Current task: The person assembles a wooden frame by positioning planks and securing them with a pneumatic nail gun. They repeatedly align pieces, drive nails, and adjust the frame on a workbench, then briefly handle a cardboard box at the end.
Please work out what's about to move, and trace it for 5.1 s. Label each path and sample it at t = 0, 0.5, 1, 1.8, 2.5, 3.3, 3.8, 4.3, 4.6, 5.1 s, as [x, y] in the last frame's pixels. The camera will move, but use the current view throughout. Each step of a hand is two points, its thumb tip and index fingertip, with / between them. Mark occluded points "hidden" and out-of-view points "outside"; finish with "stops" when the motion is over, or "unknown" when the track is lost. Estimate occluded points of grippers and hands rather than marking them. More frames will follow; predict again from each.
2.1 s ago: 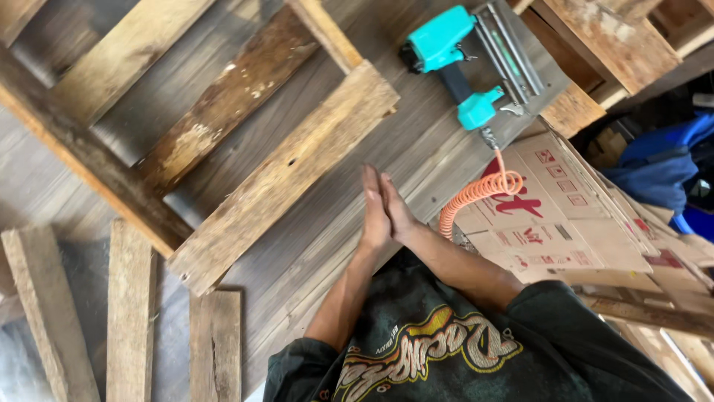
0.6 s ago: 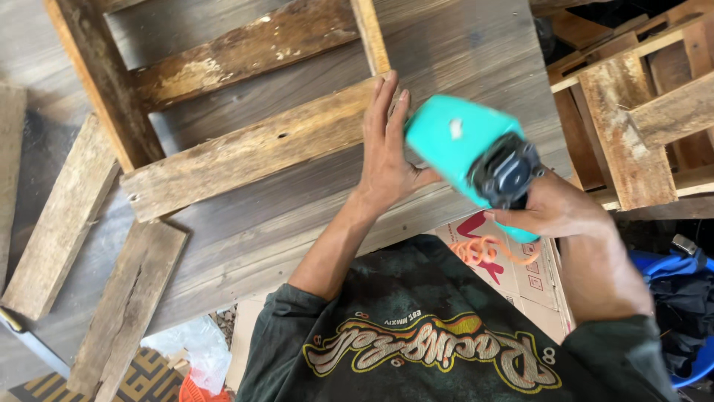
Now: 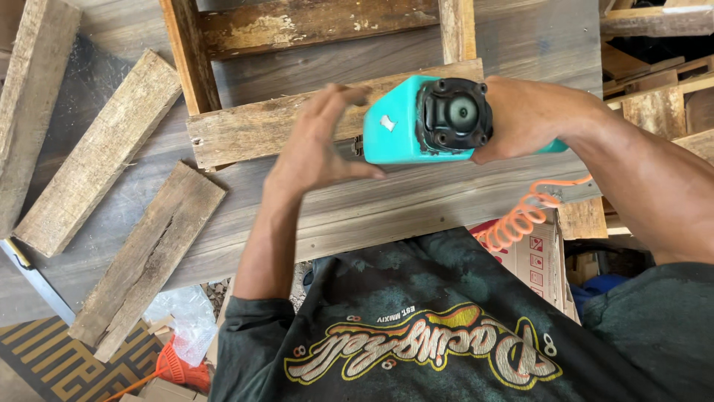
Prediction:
teal pneumatic nail gun: [430, 121] [409, 113] [404, 102] [423, 96] [465, 102] [526, 145] [514, 145] stops
slatted wooden frame: [324, 45] [324, 45] [324, 45] [324, 45] [324, 45] [324, 45] [324, 45] [324, 45] [329, 40] [322, 21]
left hand: [383, 175]/[366, 93] [328, 149]/[313, 105] [332, 155]/[313, 102] [341, 162]/[312, 105] [411, 147]/[387, 101] [512, 152]/[476, 141] [414, 152]/[382, 146] [291, 155]/[251, 171] [252, 150]/[206, 175] [216, 146]/[197, 151]
right hand: [477, 158]/[472, 136] [451, 140]/[443, 119] [449, 133]/[459, 117] [460, 138]/[468, 123] [492, 156]/[496, 100] [506, 169]/[524, 137] [463, 172]/[482, 143] [379, 144]/[372, 145] [377, 130]/[372, 135] [373, 135]/[371, 132]

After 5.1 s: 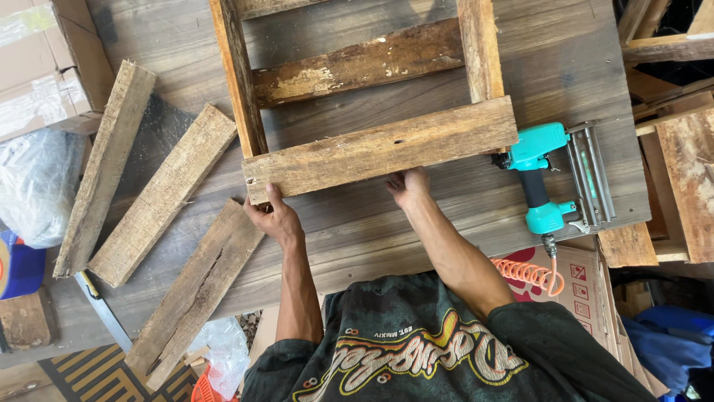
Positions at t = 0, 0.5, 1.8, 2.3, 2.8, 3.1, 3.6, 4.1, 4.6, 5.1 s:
slatted wooden frame: [363, 73] [363, 71] [371, 76] [383, 51] [486, 29] [471, 36] outside outside outside outside
left hand: [269, 186]/[252, 190] [272, 182]/[254, 185] [272, 173]/[250, 178] [282, 177]/[267, 180] [326, 130]/[330, 133] [372, 144]/[331, 103] [347, 112]/[325, 96] [318, 107]/[301, 99] [301, 109]/[289, 91] [297, 138]/[272, 133]
right hand: [408, 168]/[406, 166] [413, 165]/[408, 169] [415, 157]/[410, 156] [435, 134]/[444, 129] [490, 103]/[522, 91] [457, 98]/[488, 85] [429, 86]/[452, 74] [399, 88]/[413, 67] [367, 119]/[388, 32] [355, 160]/[372, 80]

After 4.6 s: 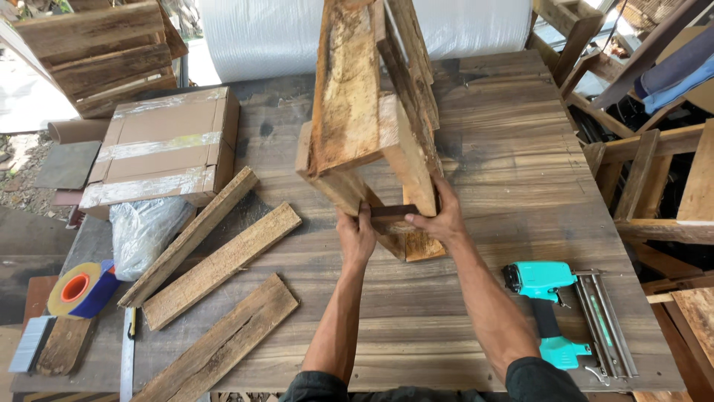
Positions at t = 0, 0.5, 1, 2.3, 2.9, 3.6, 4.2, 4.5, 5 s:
teal pneumatic nail gun: [562, 310] [562, 310] [562, 310] [562, 310] [562, 310] [564, 303] [544, 293] [478, 266] [456, 247]
slatted wooden frame: [374, 117] [384, 135] [395, 160] [400, 197] stops
left hand: [359, 204]/[354, 193] [349, 227]/[332, 223] [364, 250]/[368, 251] [398, 280]/[388, 280] [504, 307]/[481, 292] [559, 326]/[540, 308] [523, 310]/[505, 241] [453, 296]/[441, 237] [429, 277]/[422, 234]
right hand: [401, 217]/[423, 170] [388, 245]/[409, 196] [383, 260]/[397, 214] [423, 273]/[431, 248] [530, 322]/[575, 305] [546, 317]/[569, 300] [553, 336]/[553, 341] [493, 310]/[494, 285] [481, 282]/[488, 277]

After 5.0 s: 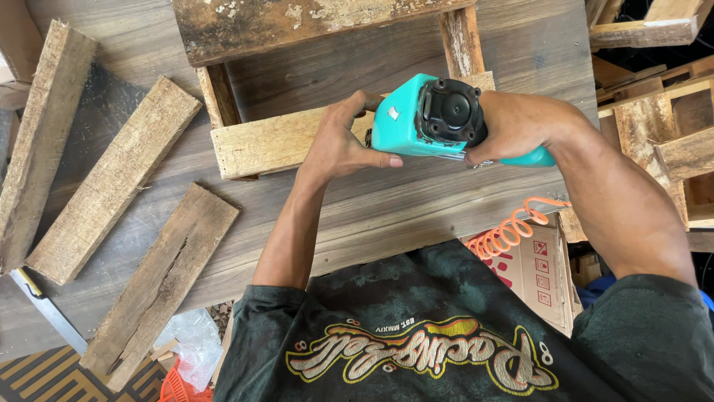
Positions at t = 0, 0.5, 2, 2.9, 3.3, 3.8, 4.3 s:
teal pneumatic nail gun: [435, 118] [436, 111] [550, 142] [569, 132] [566, 132] [558, 140] [558, 140]
left hand: [405, 168]/[386, 104] [409, 162]/[388, 101] [508, 133]/[517, 106] [551, 151]/[511, 121] [549, 159]/[519, 120] [472, 196]/[446, 148] [348, 192]/[311, 167]
right hand: [467, 159]/[474, 149] [470, 149]/[482, 142] [575, 191]/[572, 145] [538, 149]/[559, 119] [528, 149]/[552, 123] [455, 159]/[426, 157] [413, 153]/[411, 140]

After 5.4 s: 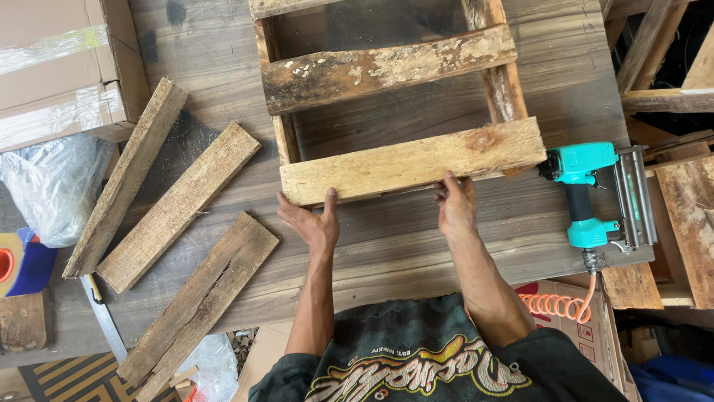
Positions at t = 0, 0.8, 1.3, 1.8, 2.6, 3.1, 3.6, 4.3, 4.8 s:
slatted wooden frame: [390, 78] [453, 55] [487, 47] [478, 33] [355, 9] [326, 0] [349, 38] [372, 67] [386, 72]
left hand: [334, 194]/[282, 193] [374, 184]/[329, 184] [417, 168]/[388, 170] [407, 109]/[365, 58] [413, 168]/[384, 95] [420, 142]/[325, 90] [340, 117]/[284, 123] [398, 161]/[348, 154] [388, 199]/[380, 179]
right hand: [447, 172]/[453, 175] [504, 144]/[516, 143] [503, 121]/[528, 109] [468, 154]/[497, 142] [429, 173]/[435, 157] [448, 155]/[457, 146] [486, 139]/[495, 131] [397, 169]/[412, 130] [346, 162]/[348, 151]

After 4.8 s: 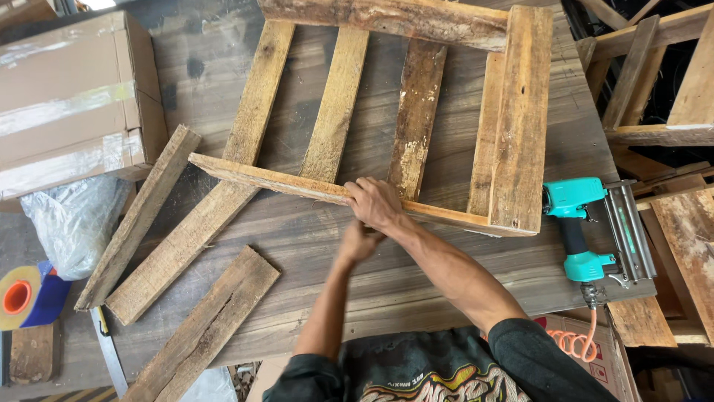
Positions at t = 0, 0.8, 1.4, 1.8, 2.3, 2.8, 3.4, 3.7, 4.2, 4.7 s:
slatted wooden frame: [385, 117] [384, 101] [403, 92] [405, 111] [401, 124] [417, 127] stops
left hand: [387, 235]/[380, 215] [309, 192]/[289, 175] [391, 199]/[383, 193] [414, 232]/[406, 227] [412, 241]/[400, 229] [365, 262]/[350, 258] [167, 287]/[143, 294] [90, 268]/[67, 282] [85, 249]/[85, 268] [73, 255]/[72, 267]
right hand: [346, 201]/[348, 191] [365, 186]/[375, 174] [461, 147]/[474, 123] [476, 178]/[476, 155] [428, 207]/[430, 176] [357, 245]/[371, 245] [224, 239]/[227, 233] [122, 230]/[125, 215] [54, 230]/[104, 211] [37, 217]/[108, 198]

